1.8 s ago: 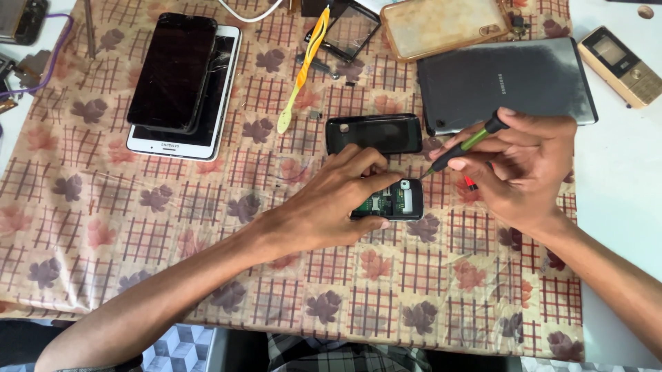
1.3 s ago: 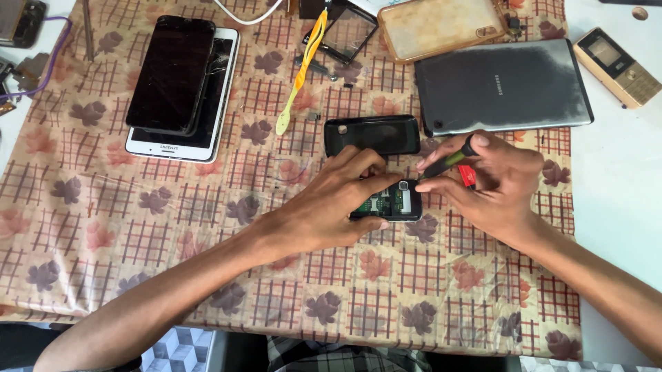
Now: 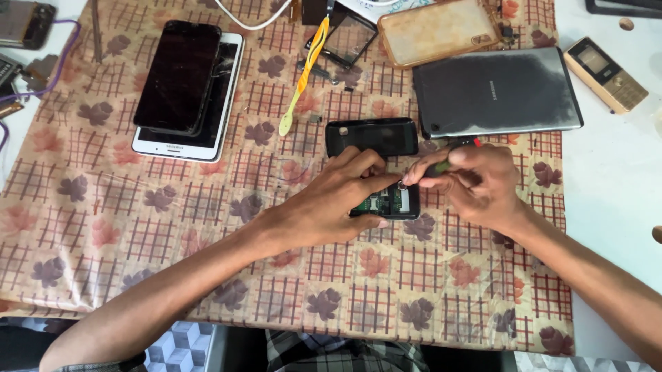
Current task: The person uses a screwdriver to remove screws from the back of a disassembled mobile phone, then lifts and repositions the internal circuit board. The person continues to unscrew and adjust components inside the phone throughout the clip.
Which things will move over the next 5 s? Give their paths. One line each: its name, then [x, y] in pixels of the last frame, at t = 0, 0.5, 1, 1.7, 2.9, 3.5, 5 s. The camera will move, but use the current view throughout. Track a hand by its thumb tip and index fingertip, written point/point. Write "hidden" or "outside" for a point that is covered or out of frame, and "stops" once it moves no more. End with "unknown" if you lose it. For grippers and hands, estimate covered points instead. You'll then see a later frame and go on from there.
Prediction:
right hand: [433, 174]/[448, 151] [437, 173]/[459, 150] [436, 173]/[456, 144] [421, 199]/[444, 160] [428, 200]/[446, 158] [438, 187]/[461, 153] [433, 184]/[466, 149]

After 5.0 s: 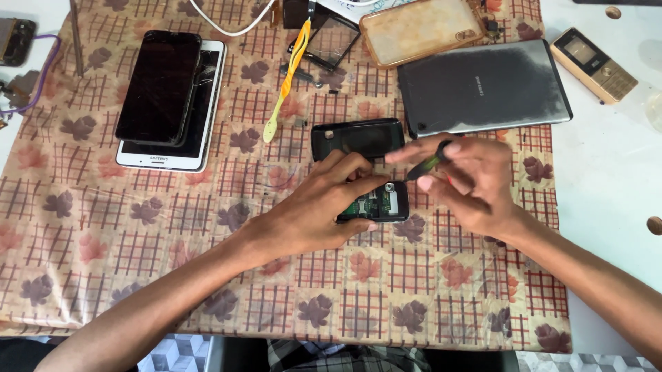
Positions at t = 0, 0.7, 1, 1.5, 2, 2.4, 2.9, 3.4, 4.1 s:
green and black screwdriver: [427, 164] [431, 161] [444, 148] [469, 159] [473, 168] [458, 155] [452, 150] [438, 162] [428, 171]
left hand: [366, 231]/[385, 181] [365, 231]/[383, 184] [366, 232]/[383, 183] [366, 226]/[399, 189] [363, 228]/[395, 187] [368, 226]/[388, 177] stops
right hand: [419, 182]/[446, 146] [425, 175]/[451, 142] [433, 163]/[471, 125] [458, 161]/[509, 148] [459, 172]/[506, 155] [450, 166]/[489, 136] [443, 161]/[484, 124] [431, 177]/[460, 145] [408, 180]/[438, 161]

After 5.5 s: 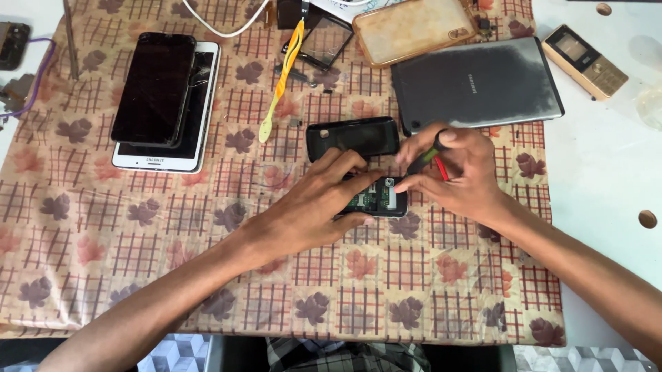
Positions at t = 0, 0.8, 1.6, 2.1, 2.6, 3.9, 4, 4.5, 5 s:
right hand: [404, 180]/[438, 138] [415, 166]/[444, 125] [413, 172]/[439, 134] [414, 171]/[446, 128] [414, 174]/[441, 139] [423, 166]/[429, 132] [417, 179]/[428, 142] [410, 179]/[441, 130] [407, 176]/[420, 138]

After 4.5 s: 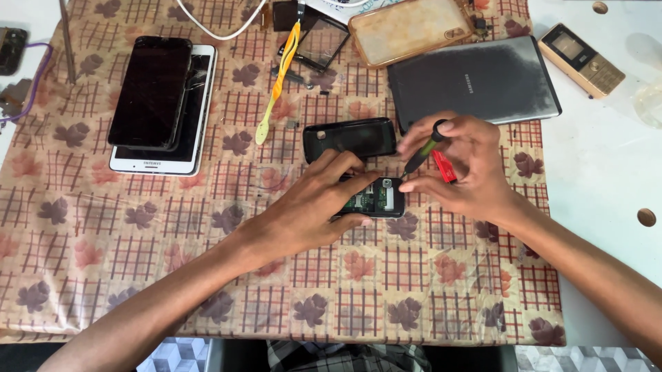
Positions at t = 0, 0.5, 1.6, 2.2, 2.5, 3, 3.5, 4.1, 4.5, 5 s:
green and black screwdriver: [423, 152] [417, 155] [428, 144] [430, 145] [433, 144] [436, 141] [440, 139] [483, 128] [479, 156] [458, 163]
left hand: [362, 227]/[376, 175] [363, 226]/[376, 175] [363, 226]/[378, 176] [363, 226]/[377, 176] [363, 225]/[378, 176] [362, 226]/[376, 177] [363, 225]/[375, 175] [358, 220]/[385, 184] [357, 219]/[389, 188] [361, 225]/[385, 178]
right hand: [410, 178]/[441, 128] [407, 175]/[419, 137] [418, 168]/[445, 116] [423, 163]/[449, 117] [426, 163]/[455, 116] [422, 166]/[459, 115] [423, 160]/[462, 103] [457, 149]/[521, 99] [447, 176]/[514, 135] [439, 176]/[488, 146]

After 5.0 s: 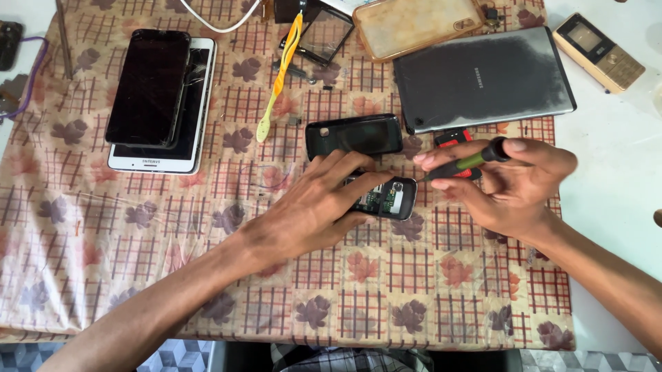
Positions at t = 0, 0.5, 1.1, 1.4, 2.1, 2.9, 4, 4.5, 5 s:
green and black screwdriver: [465, 162] [465, 150] [454, 152] [439, 157] [448, 144] [452, 143] [437, 156] [432, 160] [435, 161]
left hand: [363, 225]/[388, 177] [367, 226]/[387, 175] [366, 224]/[383, 174] [366, 224]/[381, 175] [380, 221]/[391, 171] [380, 221]/[393, 171] [378, 223]/[392, 174] stops
right hand: [444, 175]/[497, 144] [446, 159]/[502, 129] [439, 168]/[485, 130] [421, 182]/[464, 138] [431, 159]/[470, 115] [438, 163]/[472, 116] [410, 184]/[444, 139] [419, 176]/[434, 147] [429, 178]/[443, 149]

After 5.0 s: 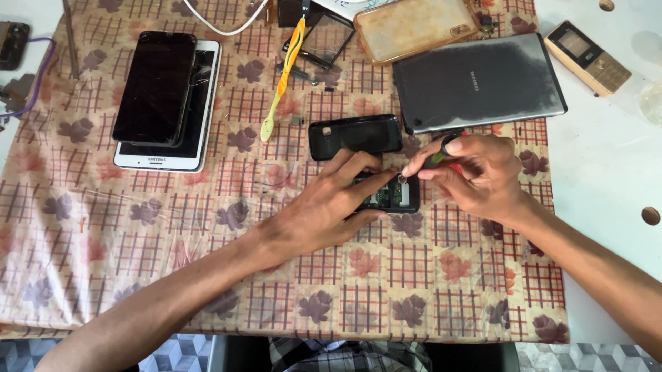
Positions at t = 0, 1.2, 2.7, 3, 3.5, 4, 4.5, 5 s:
right hand: [430, 174]/[445, 144] [428, 175]/[444, 138] [427, 165]/[452, 129] [427, 170]/[462, 129] [431, 168]/[454, 131] [439, 160]/[463, 129] [428, 175]/[456, 132] [432, 165]/[464, 125]

